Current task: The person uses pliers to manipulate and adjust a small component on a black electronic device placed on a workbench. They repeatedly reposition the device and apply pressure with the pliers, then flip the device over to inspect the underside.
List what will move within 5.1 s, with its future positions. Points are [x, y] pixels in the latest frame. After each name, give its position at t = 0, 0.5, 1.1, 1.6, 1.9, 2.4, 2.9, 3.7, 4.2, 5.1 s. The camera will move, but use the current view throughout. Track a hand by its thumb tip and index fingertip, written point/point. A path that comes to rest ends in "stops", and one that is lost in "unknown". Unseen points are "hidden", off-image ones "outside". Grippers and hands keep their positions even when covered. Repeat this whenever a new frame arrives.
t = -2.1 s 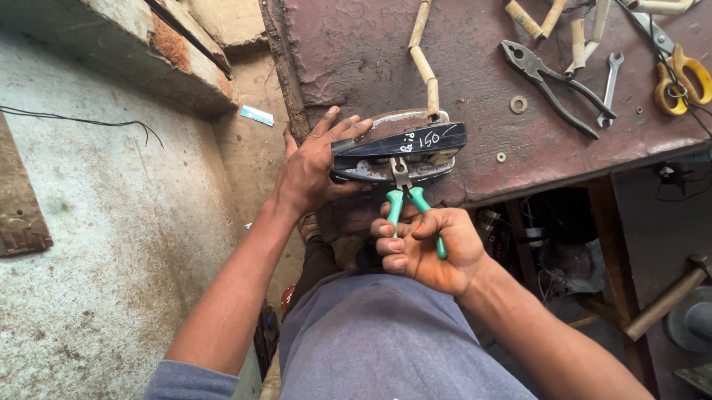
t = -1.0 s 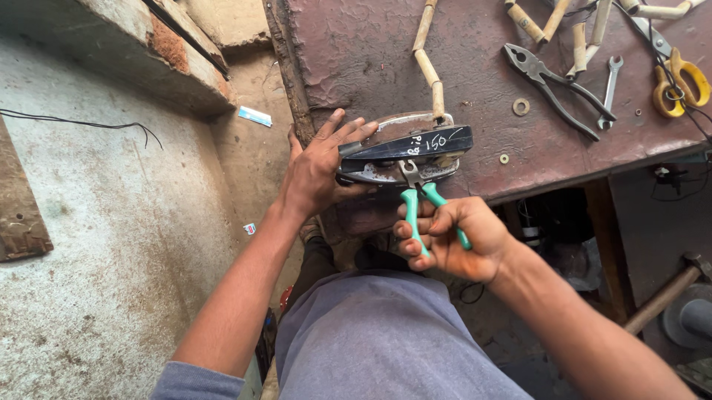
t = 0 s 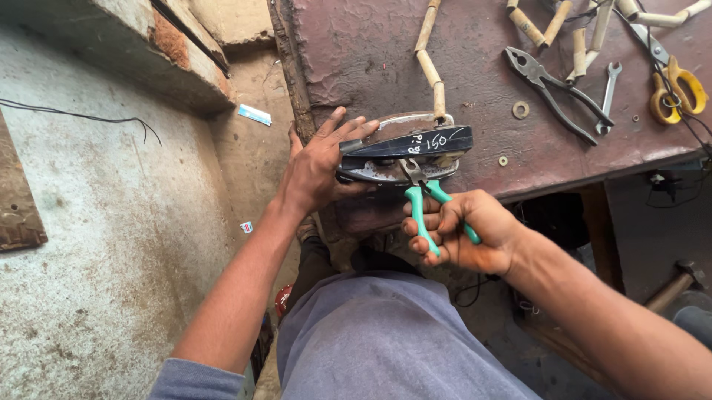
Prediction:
green-handled pliers: [428, 198] [394, 199] [426, 198] [414, 201] [396, 199] [431, 196] [439, 202] [432, 197] [423, 202] [411, 204]
right hand: [442, 225]/[408, 210] [389, 234]/[369, 200] [438, 226]/[405, 212] [418, 236]/[393, 212] [385, 233]/[368, 200] [442, 218]/[415, 206] [438, 213]/[424, 214] [435, 193]/[412, 213] [429, 202]/[405, 214] [423, 236]/[392, 211]

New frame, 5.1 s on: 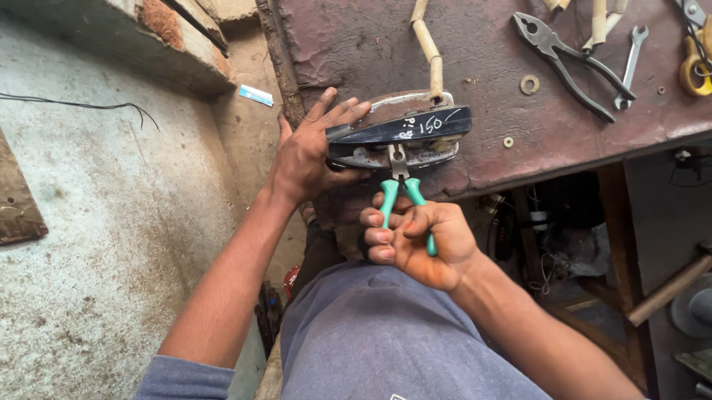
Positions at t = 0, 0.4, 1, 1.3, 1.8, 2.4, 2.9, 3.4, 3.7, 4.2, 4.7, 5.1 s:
green-handled pliers: [403, 192] [385, 187] [421, 192] [425, 190] [414, 192] [393, 190] [428, 184] [435, 185] [428, 181] [428, 184] [428, 186] [396, 195]
right hand: [415, 226]/[383, 200] [385, 218]/[357, 181] [440, 223]/[396, 198] [439, 220]/[402, 208] [426, 228]/[396, 205] [391, 221]/[364, 190] [446, 199]/[411, 194] [446, 190]/[422, 199] [434, 173]/[412, 196] [432, 180]/[411, 207] [430, 182]/[417, 205] [393, 188]/[375, 199]

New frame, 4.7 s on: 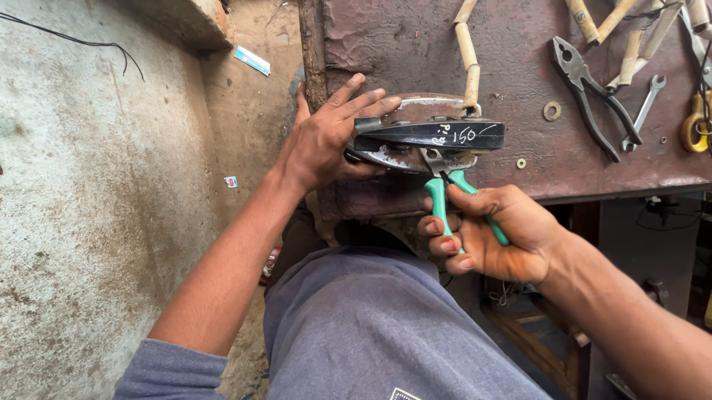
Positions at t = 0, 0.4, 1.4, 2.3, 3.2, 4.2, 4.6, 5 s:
green-handled pliers: [449, 189] [416, 192] [442, 196] [437, 193] [436, 196] [407, 194] [411, 198] [432, 197]
right hand: [451, 185]/[435, 206] [414, 185]/[395, 192] [450, 187]/[423, 206] [440, 185]/[420, 207] [450, 184]/[421, 212] [406, 228]/[384, 195] [409, 233]/[375, 203] [439, 220]/[405, 205]

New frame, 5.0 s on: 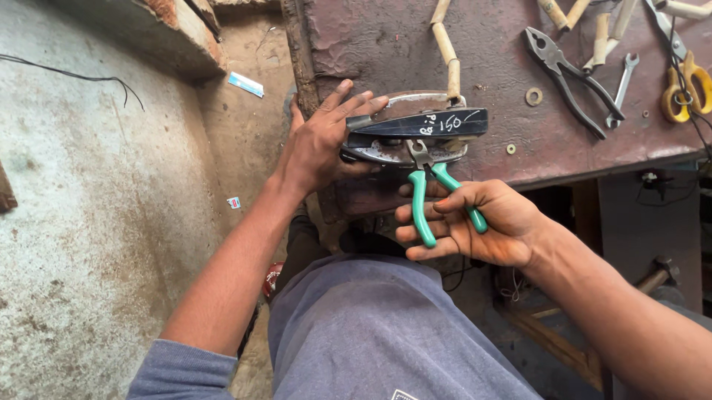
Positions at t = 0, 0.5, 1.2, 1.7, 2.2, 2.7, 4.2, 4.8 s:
green-handled pliers: [432, 180] [437, 190] [432, 191] [435, 190] [421, 192] [434, 188] [427, 190] [438, 187]
left hand: [370, 172]/[382, 100] [347, 168]/[347, 107] [391, 167]/[380, 98] [388, 178]/[381, 100] [387, 178]/[378, 103] [388, 173]/[380, 100] [385, 177]/[374, 98] [381, 180]/[368, 104]
right hand: [441, 201]/[406, 190] [445, 192]/[418, 203] [445, 181]/[407, 198] [455, 228]/[415, 203] [432, 233]/[402, 199] [448, 222]/[401, 197] [446, 219]/[403, 197] [461, 209]/[426, 202]

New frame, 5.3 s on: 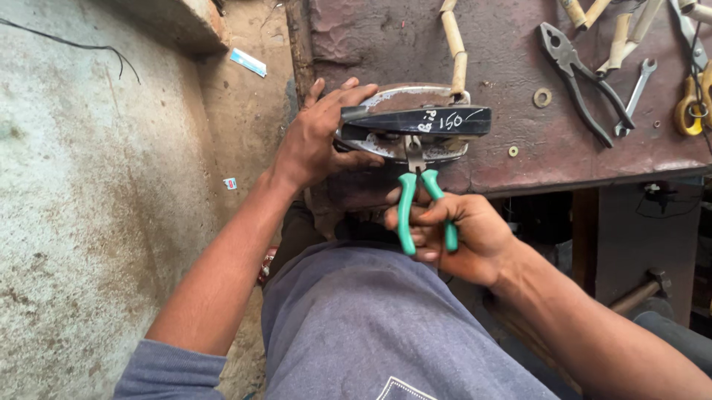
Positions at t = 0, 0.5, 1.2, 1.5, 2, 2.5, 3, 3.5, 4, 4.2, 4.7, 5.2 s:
green-handled pliers: [421, 184] [420, 181] [416, 182] [409, 181] [410, 178] [426, 178] [428, 180] [427, 179] [413, 185] [413, 187] [410, 182] [405, 182]
right hand: [423, 216]/[392, 199] [430, 208]/[389, 197] [432, 221]/[396, 194] [414, 222]/[387, 189] [419, 208]/[379, 182] [444, 204]/[400, 194] [440, 205]/[405, 198] [431, 189]/[400, 198] [420, 185]/[386, 196] [419, 188]/[385, 197] [414, 208]/[392, 195] [419, 224]/[385, 191]

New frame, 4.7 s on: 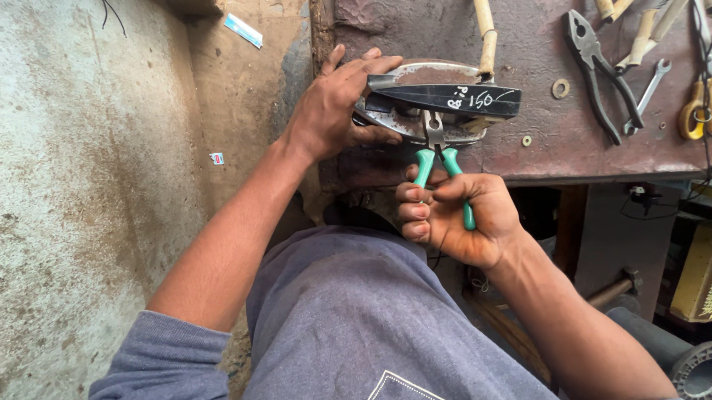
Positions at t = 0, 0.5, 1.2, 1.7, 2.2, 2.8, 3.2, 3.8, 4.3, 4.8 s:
green-handled pliers: [438, 162] [432, 162] [417, 173] [433, 176] [435, 175] [435, 172] [433, 171] [454, 168] [445, 169] [432, 169]
left hand: [395, 145]/[397, 57] [397, 146]/[398, 55] [398, 147]/[402, 56] [396, 150]/[401, 60] [394, 148]/[398, 64] [401, 151]/[400, 60] [398, 149]/[403, 59] [397, 151]/[399, 64] [397, 153]/[397, 66] [393, 150]/[402, 72]
right hand: [441, 189]/[417, 174] [443, 207]/[409, 170] [406, 214]/[387, 174] [438, 222]/[405, 188] [450, 223]/[409, 191] [439, 219]/[411, 183] [440, 217]/[404, 175] [468, 196]/[431, 178] [461, 207]/[425, 177] [428, 196]/[408, 163]

